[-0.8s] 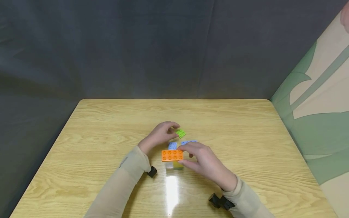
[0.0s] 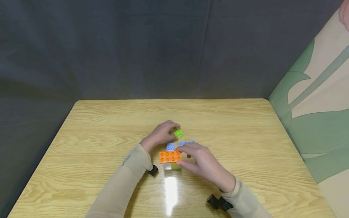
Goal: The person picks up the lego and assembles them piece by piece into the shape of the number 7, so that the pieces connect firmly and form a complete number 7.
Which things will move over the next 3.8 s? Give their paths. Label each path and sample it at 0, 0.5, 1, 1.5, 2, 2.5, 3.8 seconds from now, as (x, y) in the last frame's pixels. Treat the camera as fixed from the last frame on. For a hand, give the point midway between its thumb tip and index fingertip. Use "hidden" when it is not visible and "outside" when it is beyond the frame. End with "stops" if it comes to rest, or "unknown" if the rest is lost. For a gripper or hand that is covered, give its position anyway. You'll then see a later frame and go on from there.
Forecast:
small green square brick: (179, 134) (179, 134) (180, 135) (178, 134) (174, 133) (166, 137) (154, 153)
left hand: (183, 133) (183, 134) (184, 136) (182, 135) (178, 135) (171, 139) (159, 156)

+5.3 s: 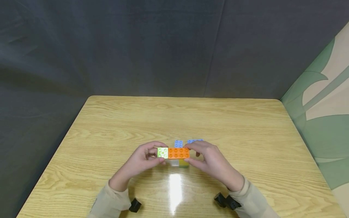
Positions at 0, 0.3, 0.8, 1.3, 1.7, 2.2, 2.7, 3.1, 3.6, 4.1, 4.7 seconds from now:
right hand: (187, 155) (187, 154) (187, 154) (187, 155) (187, 154) (187, 154) (187, 154) (189, 151) (198, 142) (199, 143) (202, 143)

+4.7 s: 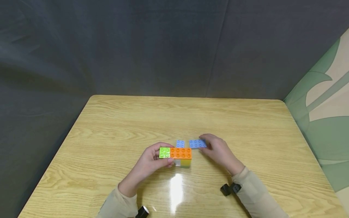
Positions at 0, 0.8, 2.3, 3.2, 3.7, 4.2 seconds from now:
long blue brick: (198, 144) (198, 144) (196, 136) (180, 143) (172, 147) (170, 149)
right hand: (203, 143) (204, 145) (203, 138) (186, 145) (179, 149) (177, 151)

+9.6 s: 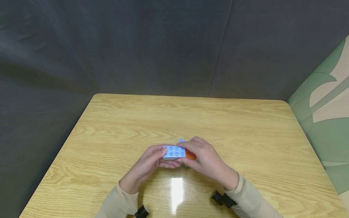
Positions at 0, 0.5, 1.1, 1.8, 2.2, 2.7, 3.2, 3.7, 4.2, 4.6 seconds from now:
small blue square brick: (182, 141) (182, 141) (182, 141) (182, 141) (182, 141) (182, 141) (183, 143) (183, 142) (186, 141) (191, 139)
right hand: (181, 154) (182, 150) (190, 136) (190, 137) (189, 140) (188, 142) (188, 143) (188, 143) (191, 142) (196, 139)

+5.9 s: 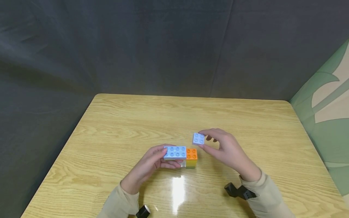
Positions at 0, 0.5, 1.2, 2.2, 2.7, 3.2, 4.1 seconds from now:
small blue square brick: (198, 139) (199, 141) (194, 150) (192, 152) stops
right hand: (203, 140) (203, 142) (198, 151) (194, 154) stops

